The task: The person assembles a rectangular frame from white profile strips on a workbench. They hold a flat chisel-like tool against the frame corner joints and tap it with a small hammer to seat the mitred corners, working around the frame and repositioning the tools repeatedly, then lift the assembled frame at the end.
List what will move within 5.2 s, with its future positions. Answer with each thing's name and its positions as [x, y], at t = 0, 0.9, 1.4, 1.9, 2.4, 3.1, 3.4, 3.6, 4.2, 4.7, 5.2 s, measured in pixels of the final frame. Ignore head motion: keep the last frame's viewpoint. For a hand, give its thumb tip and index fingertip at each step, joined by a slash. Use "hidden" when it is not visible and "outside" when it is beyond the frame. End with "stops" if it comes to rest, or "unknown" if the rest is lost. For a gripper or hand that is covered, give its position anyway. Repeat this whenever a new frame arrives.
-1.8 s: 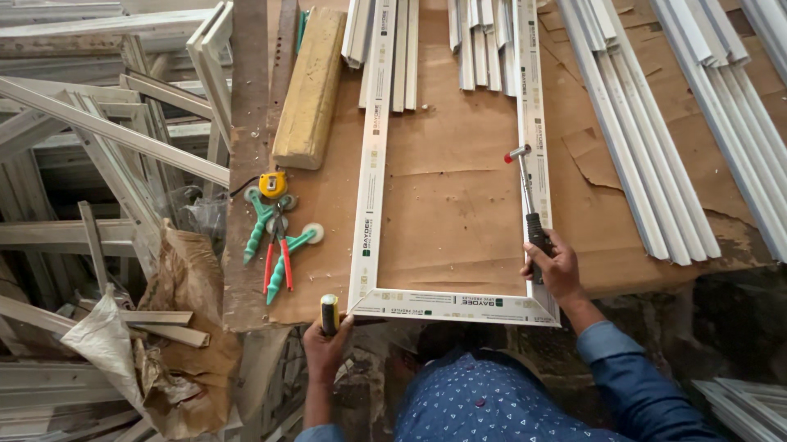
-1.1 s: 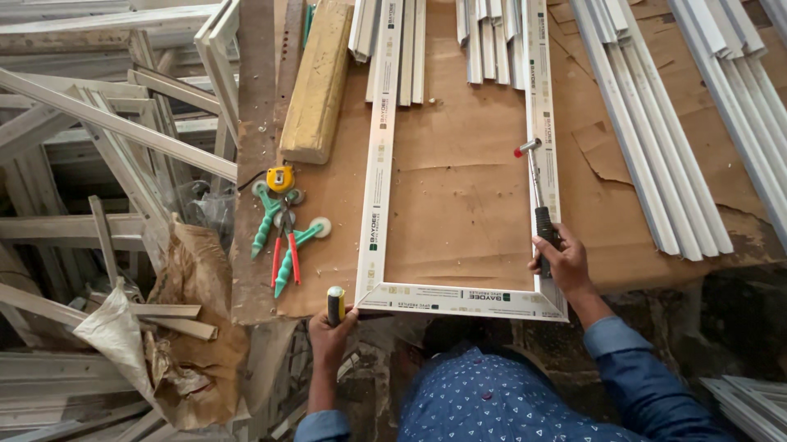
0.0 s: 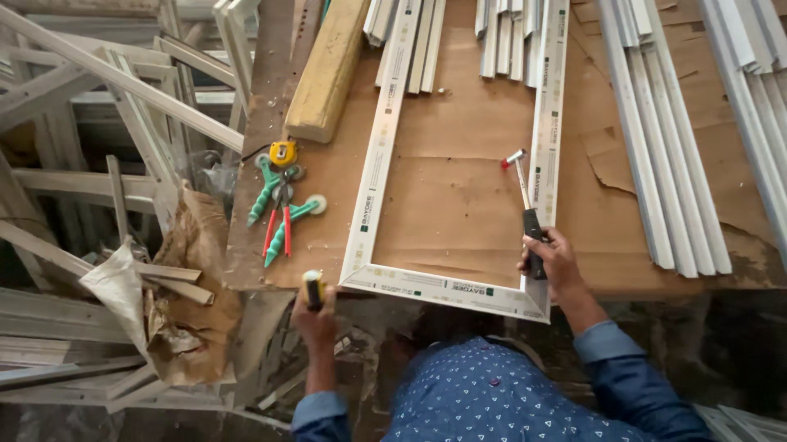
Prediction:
white rectangular window frame: [462, 129] [530, 131] stops
small red-tipped hammer with black grip: [529, 209] [539, 273] [547, 277] [561, 275] [557, 276] [556, 277] [557, 279] [559, 282] [561, 261] [601, 224] [575, 227]
chisel with yellow and black handle: [315, 295] [482, 276] [486, 294] [501, 282] [491, 286] [488, 293] [488, 295] [495, 300] [501, 292] [552, 289] [487, 307]
left hand: [331, 285]/[322, 286] [508, 267]/[498, 259] [511, 282]/[502, 276] [528, 272]/[519, 274] [518, 274]/[507, 274] [515, 280]/[504, 282] [516, 280]/[503, 282] [522, 283]/[510, 285] [529, 282]/[510, 280] [519, 309]/[523, 282] [499, 287]/[484, 282]
right hand: [525, 240]/[528, 238] [582, 304]/[573, 290] [587, 305]/[579, 291] [597, 302]/[588, 287] [594, 302]/[585, 287] [595, 305]/[585, 290] [595, 306]/[586, 292] [596, 309]/[586, 294] [589, 301]/[586, 290] [600, 276]/[595, 271] [577, 272]/[582, 271]

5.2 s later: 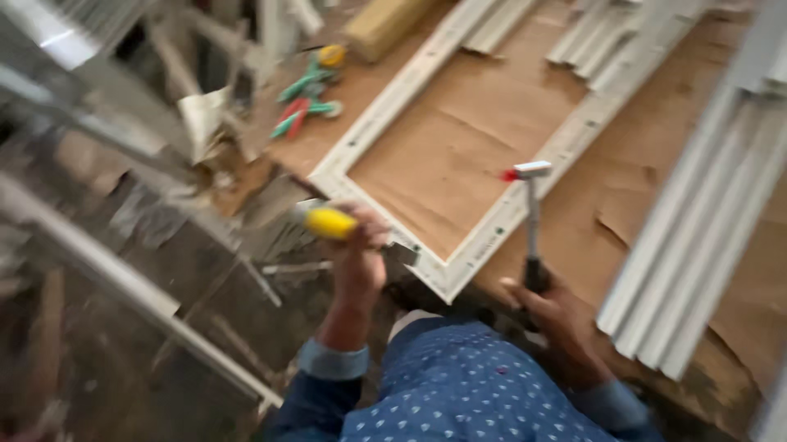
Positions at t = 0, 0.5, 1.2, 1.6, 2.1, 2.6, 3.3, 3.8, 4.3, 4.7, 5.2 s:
white rectangular window frame: [504, 113] [504, 113] [504, 113] [509, 88] [522, 81] [505, 67] [498, 65] [538, 139] [517, 194] [526, 196] [529, 199]
small red-tipped hammer with black grip: [532, 243] [534, 237] [529, 192] [517, 128] [510, 139] [518, 110] [529, 99] [513, 213] [513, 249] [517, 248] [530, 238]
chisel with yellow and black handle: [350, 231] [447, 259] [400, 255] [411, 288] [427, 288] [421, 290] [379, 285] [278, 236] [297, 211] [314, 193] [321, 183]
left hand: [367, 220]/[367, 214] [475, 270]/[458, 247] [423, 262]/[403, 252] [432, 302]/[418, 297] [456, 292]/[445, 295] [450, 291]/[443, 285] [402, 287]/[399, 276] [289, 227]/[300, 209] [311, 202]/[330, 191] [332, 193]/[339, 185] [334, 187]/[325, 174]
right hand: [504, 284]/[513, 289] [497, 291]/[499, 273] [526, 227]/[540, 221] [530, 155]/[539, 138] [525, 160]/[529, 138] [534, 135]/[543, 118] [552, 126]/[568, 116] [516, 248]/[542, 250] [501, 282]/[525, 290] [503, 276]/[528, 282] [513, 267]/[535, 280]

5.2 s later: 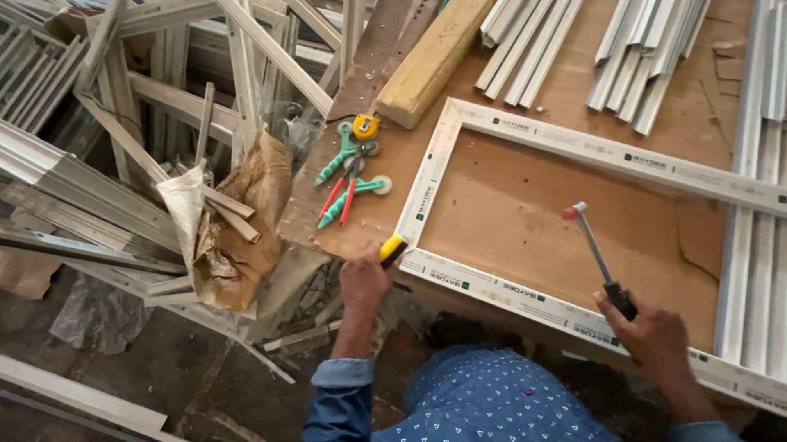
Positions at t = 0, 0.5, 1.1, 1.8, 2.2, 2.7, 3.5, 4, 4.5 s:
white rectangular window frame: [609, 239] [618, 236] [648, 239] [635, 236] [624, 240] stops
small red-tipped hammer with black grip: [603, 270] [564, 279] [556, 284] [547, 296] [542, 311] [545, 316] [548, 316] [541, 315] [541, 315]
chisel with yellow and black handle: [385, 257] [402, 263] [430, 342] [489, 341] [537, 312] [497, 333] [482, 327] [488, 336] [491, 338]
left hand: [401, 259]/[385, 246] [412, 266]/[397, 249] [442, 329]/[423, 320] [513, 320]/[494, 325] [566, 289]/[538, 291] [519, 307]/[506, 307] [503, 303]/[497, 309] [514, 312]/[501, 317] [517, 316]/[501, 326]
right hand: [599, 302]/[617, 309] [569, 307]/[574, 306] [570, 317]/[567, 311] [565, 331]/[561, 315] [570, 348]/[566, 324] [578, 354]/[565, 322] [583, 348]/[569, 320] [578, 349]/[563, 321] [578, 350]/[561, 320]

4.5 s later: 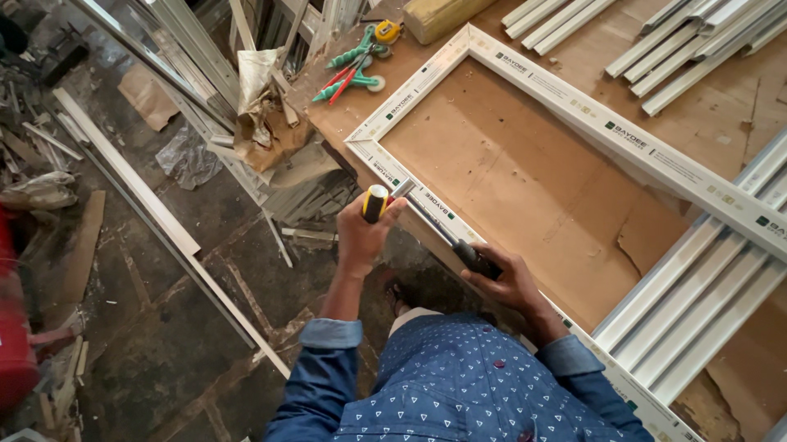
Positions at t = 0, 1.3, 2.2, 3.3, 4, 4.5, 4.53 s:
small red-tipped hammer with black grip: [448, 235] [519, 226] [578, 253] [537, 217] [519, 212] [513, 199] [513, 200]
chisel with yellow and black handle: [373, 210] [422, 199] [427, 182] [406, 185] [407, 176] [423, 152] [425, 154]
left hand: [402, 202]/[389, 208] [453, 209]/[486, 196] [443, 194]/[464, 178] [422, 203]/[434, 192] [426, 193]/[438, 178] [435, 157]/[441, 141] [436, 159]/[441, 142]
right hand: [464, 276]/[465, 248] [503, 266]/[521, 249] [545, 277]/[560, 276] [504, 247]/[528, 247] [494, 248]/[513, 245] [494, 233]/[508, 225] [494, 232]/[508, 225]

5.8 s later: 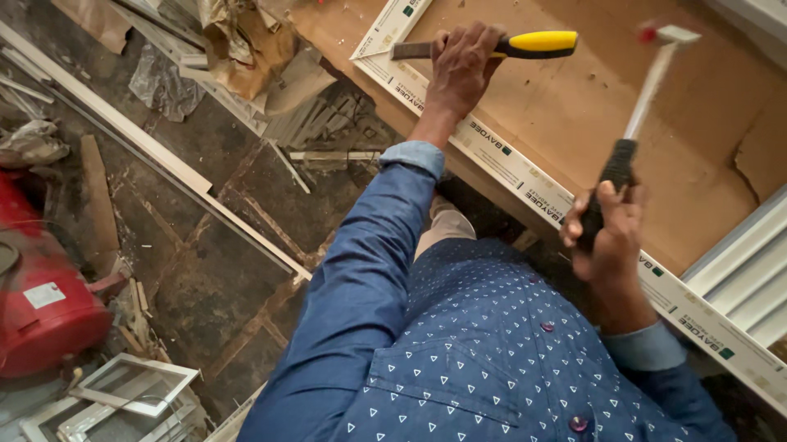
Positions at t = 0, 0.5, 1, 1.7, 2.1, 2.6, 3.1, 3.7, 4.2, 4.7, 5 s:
small red-tipped hammer with black grip: [630, 135] [613, 134] [654, 137] [661, 134] [666, 138] [592, 127] [624, 119] [591, 117] [682, 115] [587, 113] [623, 119]
chisel with yellow and black handle: [484, 48] [484, 50] [484, 49] [483, 48] [484, 47] [482, 42] [478, 39] [476, 32] stops
left hand: [501, 55]/[502, 34] [502, 54]/[500, 36] [498, 54]/[497, 36] [497, 55]/[497, 35] [499, 52]/[496, 37] [498, 48]/[496, 25] [501, 45]/[494, 19] [498, 38]/[491, 16] stops
right hand: [603, 188]/[614, 170] [590, 185]/[600, 167] [595, 179]/[603, 170] [615, 172]/[621, 164] [609, 172]/[613, 166] [591, 172]/[596, 159] [608, 163]/[606, 161] [590, 160]/[591, 155] [632, 153]/[630, 152] [590, 160]/[591, 156] [601, 156]/[600, 158]

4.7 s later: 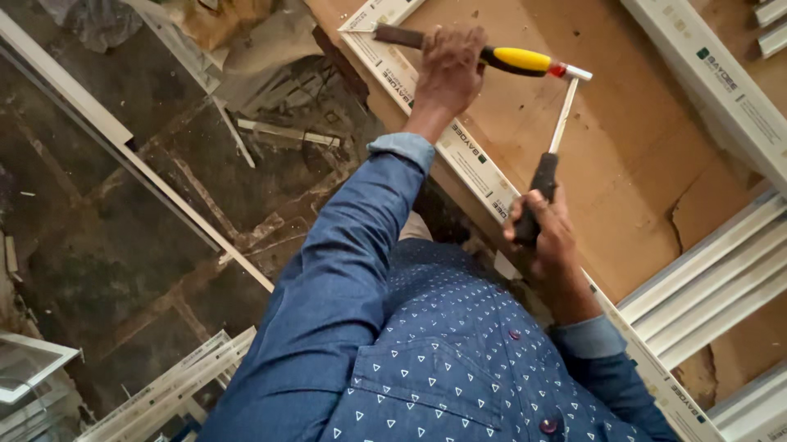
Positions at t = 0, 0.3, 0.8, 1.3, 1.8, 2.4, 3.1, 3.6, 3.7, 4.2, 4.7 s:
small red-tipped hammer with black grip: [553, 150] [580, 161] [575, 150] [576, 151] [585, 146] [573, 149] [570, 147] [588, 156] [577, 158] [560, 152] [597, 159]
left hand: [482, 59]/[480, 37] [483, 58]/[481, 36] [480, 57]/[479, 34] [478, 57]/[477, 34] [477, 58]/[478, 29] [487, 58]/[507, 37] [479, 53]/[486, 35] [485, 59]/[486, 29] [485, 58]/[486, 31] [484, 55]/[484, 26] [484, 53]/[482, 26]
right hand: [549, 191]/[549, 187] [558, 190]/[555, 191] [560, 186]/[561, 184] [555, 187]/[556, 189] [551, 185]/[555, 185] [549, 182]/[551, 178] [551, 186]/[551, 177] [569, 188]/[563, 188] [552, 193]/[553, 191] [548, 193]/[549, 188] [564, 188]/[562, 185]

